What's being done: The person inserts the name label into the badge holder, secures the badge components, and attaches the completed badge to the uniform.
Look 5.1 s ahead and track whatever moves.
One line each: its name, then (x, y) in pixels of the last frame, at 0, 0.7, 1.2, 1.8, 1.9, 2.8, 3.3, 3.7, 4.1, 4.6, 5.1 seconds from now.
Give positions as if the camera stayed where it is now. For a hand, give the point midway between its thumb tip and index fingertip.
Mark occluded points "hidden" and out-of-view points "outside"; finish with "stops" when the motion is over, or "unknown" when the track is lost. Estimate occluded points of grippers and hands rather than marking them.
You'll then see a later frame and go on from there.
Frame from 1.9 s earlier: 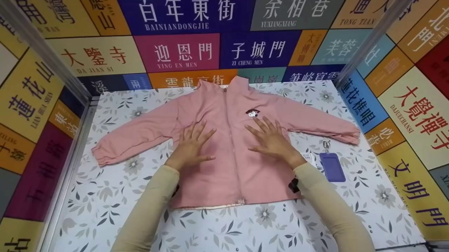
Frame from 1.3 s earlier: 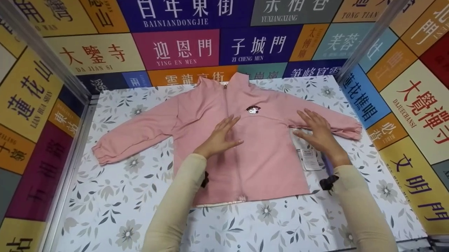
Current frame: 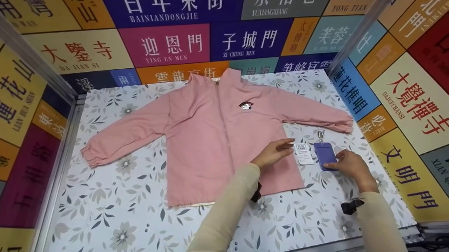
purple-blue badge holder: (326, 156) (328, 155) (326, 155) (326, 147) (319, 144) (254, 135) (234, 135) (230, 136) (228, 137) (226, 135) (225, 135)
metal badge clip with clear strap: (321, 135) (321, 135) (320, 134) (319, 125) (313, 122) (247, 111) (227, 111) stops
left hand: (298, 142) (309, 146) (309, 144) (304, 140) (298, 136) (245, 121) (227, 121) (224, 122) stops
right hand: (334, 159) (335, 159) (343, 157) (341, 151) (335, 148) (269, 138) (249, 138) (244, 140) (243, 141) (244, 134) (242, 118)

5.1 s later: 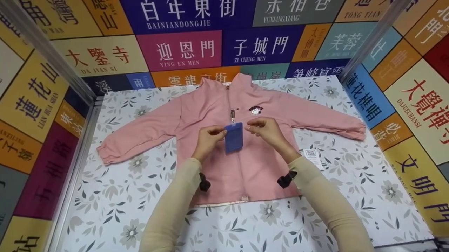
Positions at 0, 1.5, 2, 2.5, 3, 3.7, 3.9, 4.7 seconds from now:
metal badge clip with clear strap: (233, 115) (235, 117) (236, 117) (237, 118) (237, 119) (236, 125) stops
right hand: (251, 122) (240, 115) (241, 115) (241, 114) (242, 116) (240, 123) stops

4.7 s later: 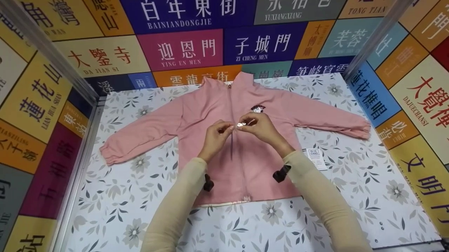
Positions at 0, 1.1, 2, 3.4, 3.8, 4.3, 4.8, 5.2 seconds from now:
purple-blue badge holder: (232, 142) (234, 139) (232, 143) (233, 135) stops
metal badge clip with clear strap: (241, 125) (237, 124) (239, 124) (245, 120) (244, 120) (243, 120) (248, 120) (256, 121)
left hand: (239, 123) (238, 120) (237, 120) (237, 134) (237, 138) (237, 138) (234, 138) (227, 135)
right hand: (243, 122) (239, 121) (242, 121) (247, 118) (246, 118) (244, 118) (250, 117) (258, 119)

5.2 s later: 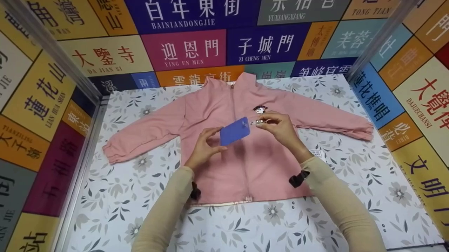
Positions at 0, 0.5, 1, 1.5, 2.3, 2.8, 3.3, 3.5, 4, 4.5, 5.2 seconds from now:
purple-blue badge holder: (235, 132) (235, 135) (236, 136) (236, 137) (236, 137) (236, 137) (234, 136) (234, 136) (234, 139) stops
metal badge clip with clear strap: (259, 122) (261, 131) (262, 132) (263, 133) (262, 134) (262, 136) (263, 136) (265, 135) (267, 128) (266, 130) (265, 132)
right hand: (261, 119) (264, 127) (264, 129) (265, 130) (265, 132) (264, 134) (265, 134) (268, 132) stops

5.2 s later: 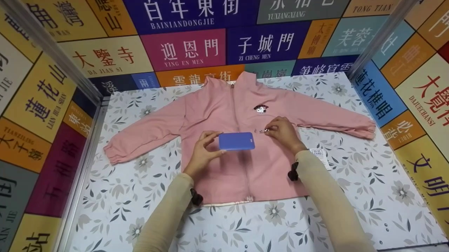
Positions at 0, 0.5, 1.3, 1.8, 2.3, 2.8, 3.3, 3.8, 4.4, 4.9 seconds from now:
right hand: (269, 127) (269, 127) (260, 119) (252, 134) (252, 140) (253, 141) stops

